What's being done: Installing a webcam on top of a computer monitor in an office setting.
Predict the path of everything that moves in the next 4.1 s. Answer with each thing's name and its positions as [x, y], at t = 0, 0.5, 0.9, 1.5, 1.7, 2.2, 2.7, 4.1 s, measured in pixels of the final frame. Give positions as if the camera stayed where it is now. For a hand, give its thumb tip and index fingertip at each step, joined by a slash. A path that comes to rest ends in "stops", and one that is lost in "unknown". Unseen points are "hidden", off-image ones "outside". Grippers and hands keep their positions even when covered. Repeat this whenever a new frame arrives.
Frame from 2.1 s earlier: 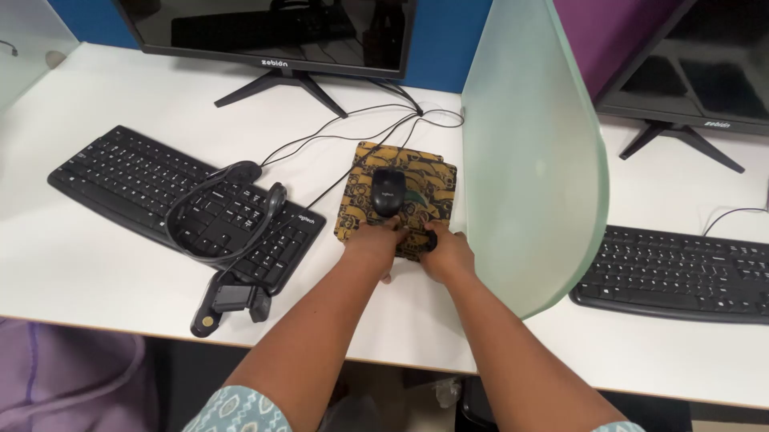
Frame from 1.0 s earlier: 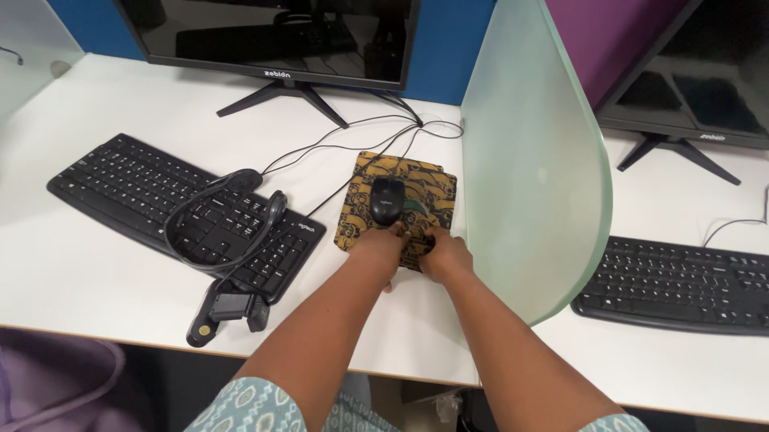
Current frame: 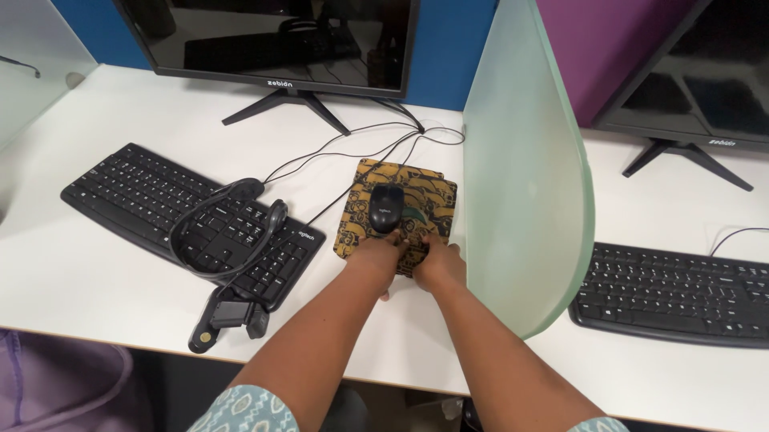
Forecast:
small black webcam: [418, 250] [415, 242] [422, 222] [426, 202] [424, 205] [435, 231] [435, 275] [479, 335]
black wired mouse: [384, 208] [384, 208] [379, 187] [383, 192] [381, 189] [388, 200] stops
left hand: [375, 296]/[407, 239] [385, 286]/[382, 263] [381, 220]/[389, 205] [384, 222]/[384, 187] [388, 219]/[386, 183] [421, 256]/[423, 232] [427, 308]/[427, 267] [471, 349]/[458, 333]
right hand: [419, 273]/[428, 238] [417, 256]/[423, 229] [416, 237]/[428, 203] [424, 208]/[444, 194] [424, 212]/[432, 200] [434, 257]/[429, 230] [436, 308]/[422, 287] [483, 368]/[469, 343]

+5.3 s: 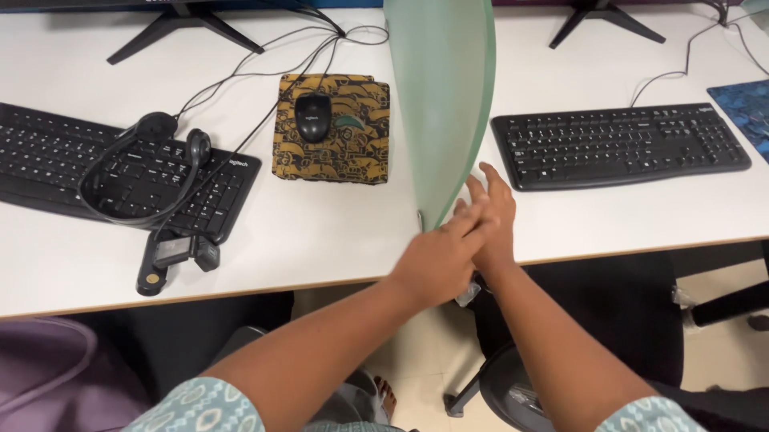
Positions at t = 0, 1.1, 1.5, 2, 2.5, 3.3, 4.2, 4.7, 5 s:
black wired mouse: [312, 116] [312, 116] [312, 116] [312, 116] [312, 116] [322, 142] [342, 140] [329, 137] [292, 105]
yellow and black patterned mouse pad: [333, 132] [333, 132] [333, 132] [333, 132] [333, 132] [342, 144] [348, 172] [347, 173] [316, 146]
yellow and black patterned mouse pad: [327, 78] [327, 78] [327, 78] [327, 78] [327, 78] [327, 78] [327, 78] [327, 78] [351, 115]
left hand: [464, 260]/[490, 222] [358, 163]/[355, 145] [329, 173]/[328, 143] [326, 207]/[312, 160] [322, 193]/[309, 161] [323, 167]/[305, 155] [353, 146]/[319, 146] [356, 145]/[339, 151] [323, 119]/[293, 115]
right hand: [460, 203]/[466, 176] [364, 164]/[363, 152] [341, 178]/[334, 162] [341, 190]/[338, 167] [339, 186]/[341, 169] [352, 191]/[349, 187] [371, 148]/[378, 140] [360, 148]/[353, 129] [379, 143]/[390, 130]

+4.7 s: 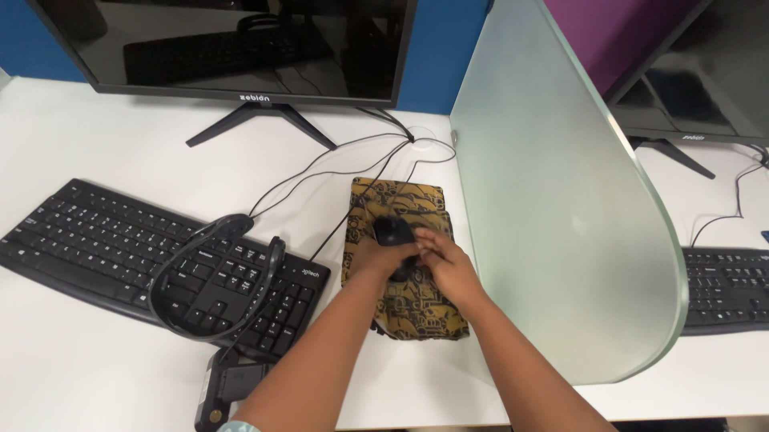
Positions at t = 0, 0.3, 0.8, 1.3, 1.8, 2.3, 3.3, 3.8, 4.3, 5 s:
black wired mouse: [395, 240] [366, 211] [345, 204] [385, 233] hidden hidden [443, 237] stops
yellow and black patterned mouse pad: [411, 278] [386, 253] [364, 249] [407, 259] [410, 252] stops
yellow and black patterned mouse pad: [398, 200] [418, 217] [411, 226] [456, 193] [447, 213] [509, 184] [673, 116] hidden hidden hidden
left hand: [422, 249]/[394, 245] [393, 224]/[356, 210] [372, 221]/[335, 203] [405, 239]/[373, 219] [417, 230]/[422, 187] [465, 152]/[463, 137] [709, 208]/[684, 191] [625, 232]/[627, 199] [601, 237]/[599, 200] [592, 228]/[592, 184]
right hand: [426, 252]/[417, 231] [439, 243]/[449, 229] [433, 255]/[441, 250] [467, 212]/[473, 199] [483, 222]/[465, 198] [530, 159]/[527, 139] [684, 175]/[678, 171] [598, 192]/[595, 189] [546, 207]/[551, 198] [517, 235]/[527, 213]

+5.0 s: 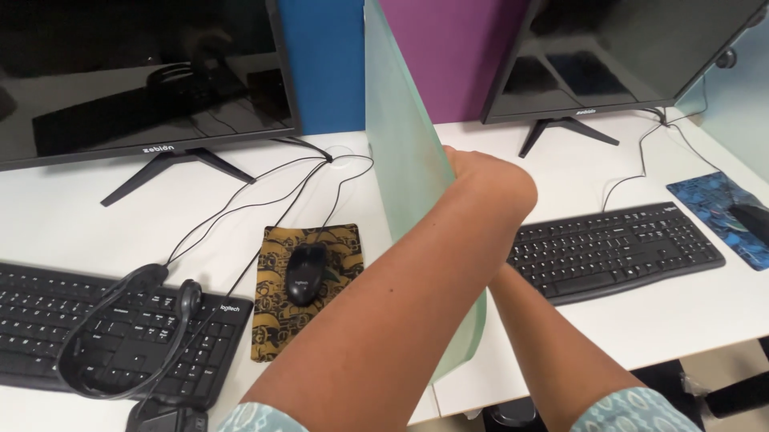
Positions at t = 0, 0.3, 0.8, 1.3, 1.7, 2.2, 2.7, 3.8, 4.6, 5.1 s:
left hand: [474, 230]/[473, 186] [458, 215]/[455, 168] [454, 163]/[449, 126] [453, 160]/[447, 133] [450, 159]/[445, 141] [449, 160]/[448, 134] [449, 160]/[447, 125] [439, 114]/[427, 90] [326, 218]/[317, 191] [325, 301]/[303, 269]
right hand: [435, 245]/[444, 220] [422, 250]/[429, 220] [440, 242]/[447, 219] [459, 202]/[455, 201] [452, 206]/[452, 184] [454, 199]/[457, 167] [449, 202]/[446, 192] [441, 109]/[439, 88] [330, 218]/[319, 190] [312, 292]/[312, 268]

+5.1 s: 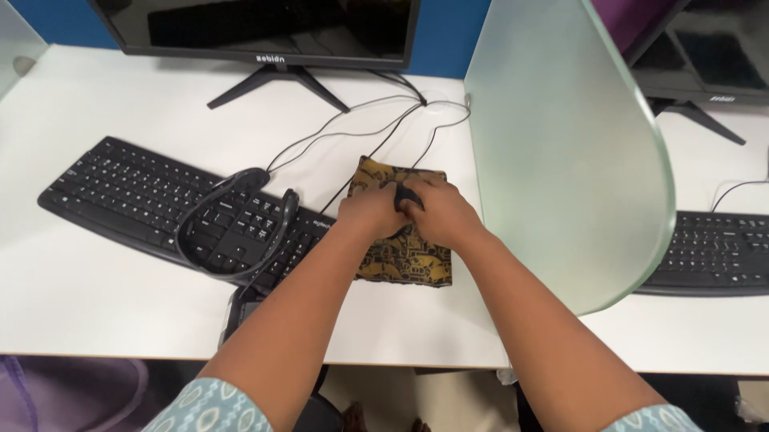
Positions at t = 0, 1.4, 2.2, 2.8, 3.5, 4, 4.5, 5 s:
black wired mouse: [406, 198] [415, 213] [416, 203] [420, 220] [410, 218] [419, 237] stops
yellow and black patterned mouse pad: [401, 228] [413, 231] [418, 230] [422, 227] [415, 231] stops
black headset with microphone: [237, 224] [237, 224] [237, 224] [237, 224] [237, 224] [236, 229] [246, 212] [255, 167]
left hand: [410, 219]/[391, 185] [398, 226]/[389, 186] [385, 231]/[391, 191] [389, 243]/[392, 194] [354, 226]/[366, 210] [289, 215]/[282, 179] [266, 222]/[261, 199] [279, 184]/[285, 174]
right hand: [406, 204]/[407, 182] [453, 221]/[470, 182] [405, 228]/[440, 174] [410, 245]/[445, 193] [387, 242]/[403, 196] [321, 227]/[318, 193] [297, 226]/[284, 186] [299, 190]/[280, 148]

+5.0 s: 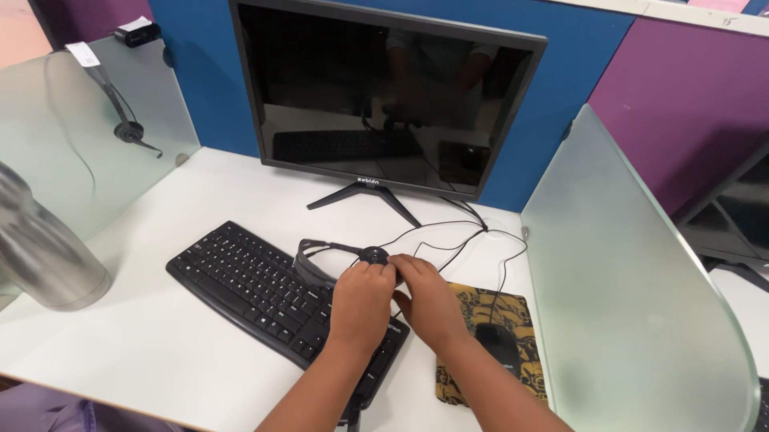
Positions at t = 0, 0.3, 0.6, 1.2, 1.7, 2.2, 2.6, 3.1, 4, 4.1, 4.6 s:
black headset with microphone: [345, 264] [370, 260] [400, 228] [442, 214] [466, 215] [476, 209] [468, 210] [455, 200] [527, 162] [543, 148] [614, 85]
left hand: [382, 287]/[388, 279] [402, 268]/[410, 250] [388, 247]/[347, 198] [403, 239]/[403, 234] [428, 235]/[430, 233] [433, 266]/[451, 269] [442, 247]/[426, 219] [460, 254]/[455, 241] [492, 210]/[500, 190] [491, 202]/[486, 178] [556, 143]/[514, 93]
right hand: [397, 294]/[391, 257] [407, 275]/[410, 246] [430, 259]/[439, 238] [485, 236]/[485, 225] [497, 242]/[497, 235] [502, 241]/[496, 237] [497, 239]/[492, 231] [496, 232]/[508, 205] [534, 223]/[549, 190] [552, 210]/[566, 175] [650, 152]/[647, 110]

